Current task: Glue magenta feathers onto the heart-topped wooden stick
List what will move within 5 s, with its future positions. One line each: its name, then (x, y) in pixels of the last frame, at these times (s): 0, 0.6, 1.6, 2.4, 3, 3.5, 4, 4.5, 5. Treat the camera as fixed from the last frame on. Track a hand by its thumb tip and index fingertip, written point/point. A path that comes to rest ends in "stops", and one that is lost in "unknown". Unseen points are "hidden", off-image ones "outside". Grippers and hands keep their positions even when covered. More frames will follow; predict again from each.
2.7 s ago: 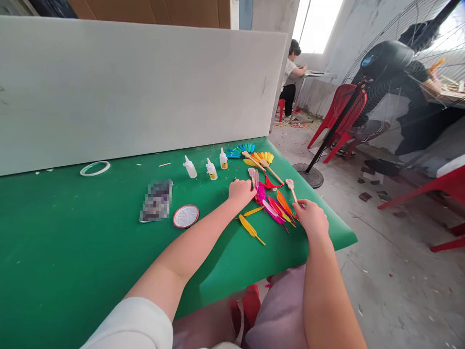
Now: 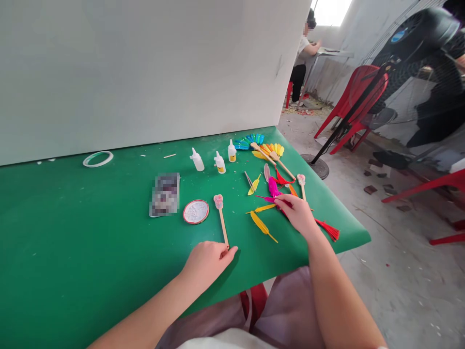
single magenta feather: (272, 199) (242, 209) (252, 205) stops
bunch of magenta feathers: (273, 187) (273, 187) (273, 187) (273, 187) (273, 187) (273, 187) (273, 187) (273, 187) (275, 201)
yellow feather: (262, 225) (262, 225) (262, 225) (262, 225) (270, 228) (274, 230) (259, 225) stops
orange feather: (293, 190) hidden (290, 195) (275, 206) (275, 201) (275, 196) (283, 193) stops
left hand: (234, 247)/(221, 266) (235, 206)/(236, 199) (249, 211)/(251, 207) (257, 224)/(262, 220) (265, 237)/(270, 222) (270, 246)/(274, 224) (273, 222)/(278, 214) (269, 216)/(276, 217) (261, 207)/(271, 204)
right hand: (276, 200)/(274, 201) (286, 195)/(286, 187) (292, 192)/(287, 192) (281, 212)/(276, 200) (273, 212)/(275, 197) (283, 204)/(277, 192) (281, 201)/(277, 188) (287, 195)/(279, 184) (286, 198)/(279, 188)

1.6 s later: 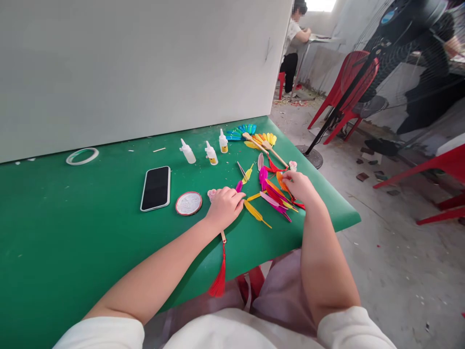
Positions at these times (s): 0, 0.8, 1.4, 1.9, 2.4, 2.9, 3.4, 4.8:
yellow feather: (255, 212) (255, 212) (263, 214) (267, 216) (253, 212) stops
orange feather: (282, 181) (268, 192) (267, 187) (267, 182) (274, 178) stops
left hand: (243, 199)/(244, 196) (251, 212)/(256, 208) (259, 224)/(263, 210) (264, 232)/(268, 211) (267, 209)/(271, 202) (262, 203)/(270, 203) (254, 194)/(263, 191) (251, 189)/(254, 185)
right hand: (285, 179)/(280, 179) (274, 200)/(269, 188) (266, 200)/(268, 185) (276, 191)/(270, 180) (274, 188)/(269, 176) (280, 182)/(272, 172) (278, 185)/(272, 176) (290, 171)/(290, 173)

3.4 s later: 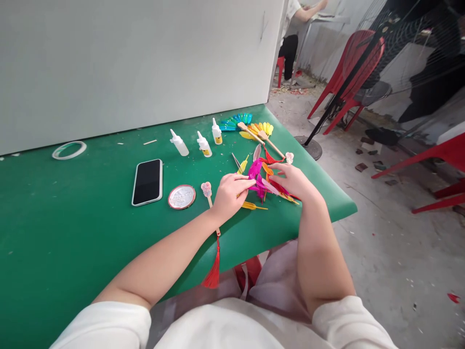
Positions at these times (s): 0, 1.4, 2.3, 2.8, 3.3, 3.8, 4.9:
single magenta feather: (230, 181) (230, 181) (230, 181) (232, 187) (230, 175) (207, 179) hidden
bunch of magenta feathers: (256, 176) (257, 170) (264, 165) (272, 156) (263, 164) (257, 167) (259, 173)
left hand: (247, 187)/(257, 183) (244, 181)/(248, 178) (227, 170)/(230, 165) (233, 183)/(231, 165) (232, 172)/(229, 157) (213, 175)/(199, 158) (255, 179)/(250, 178)
right hand: (273, 176)/(267, 168) (285, 162)/(285, 164) (268, 171)/(270, 174) (276, 166)/(275, 164) (271, 173)/(269, 169) (238, 178)/(239, 182) (269, 173)/(268, 168)

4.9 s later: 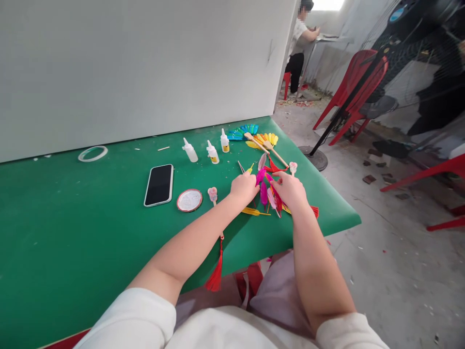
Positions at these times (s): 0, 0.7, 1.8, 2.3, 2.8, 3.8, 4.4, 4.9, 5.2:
bunch of magenta feathers: (263, 180) (258, 173) (261, 175) (261, 175) (260, 179) (264, 178) (268, 179) (279, 173) (275, 172)
left hand: (259, 186)/(255, 185) (255, 180)/(255, 181) (256, 177)/(257, 182) (257, 176)/(256, 178) (257, 181)/(256, 178) (254, 182)/(256, 177) (263, 199)/(256, 198) (254, 196)/(253, 193) (252, 195)/(250, 191)
right hand: (272, 181)/(272, 176) (261, 188)/(265, 186) (269, 183)/(263, 179) (266, 179)/(264, 182) (269, 177)/(268, 179) (268, 181)/(267, 178) (274, 182)/(273, 182) (287, 177)/(286, 176) (275, 178)/(278, 175)

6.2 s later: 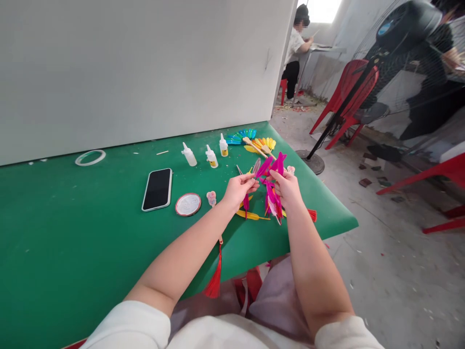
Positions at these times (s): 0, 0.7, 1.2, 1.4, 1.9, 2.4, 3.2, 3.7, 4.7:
bunch of magenta feathers: (271, 167) (268, 168) (265, 162) (263, 161) (265, 164) (266, 166) (268, 164) (267, 166) (244, 158)
left hand: (254, 180)/(256, 175) (261, 182)/(259, 175) (262, 182)/(254, 169) (261, 181)/(253, 169) (262, 184)/(255, 171) (263, 186)/(258, 171) (260, 182)/(255, 171) (262, 183)/(257, 170) (244, 175)/(238, 163)
right hand: (271, 170)/(270, 174) (264, 173)/(263, 174) (275, 166)/(272, 171) (272, 167)/(272, 171) (269, 170)/(267, 171) (267, 171)/(265, 170) (263, 173)/(262, 170) (261, 175)/(260, 172) (243, 195)/(248, 196)

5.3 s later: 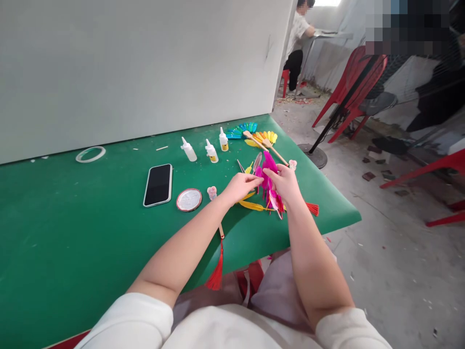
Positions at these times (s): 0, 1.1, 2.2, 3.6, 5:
heart-topped wooden stick with red tassel: (220, 227) (220, 227) (209, 212) (211, 225) (211, 225)
white glue bottle with yellow label: (211, 151) (211, 151) (211, 151) (230, 156) (222, 192)
single magenta feather: (259, 174) (257, 166) (179, 209) (179, 212) (202, 217)
bunch of magenta feathers: (269, 168) (265, 164) (242, 194) stops
left hand: (265, 181)/(264, 184) (261, 175)/(262, 175) (196, 206)/(191, 206) (193, 210)/(198, 204) (201, 228)/(208, 228)
right hand: (264, 168)/(267, 172) (260, 166)/(250, 164) (213, 225)/(223, 226) (232, 160)/(236, 155) (220, 175)/(231, 194)

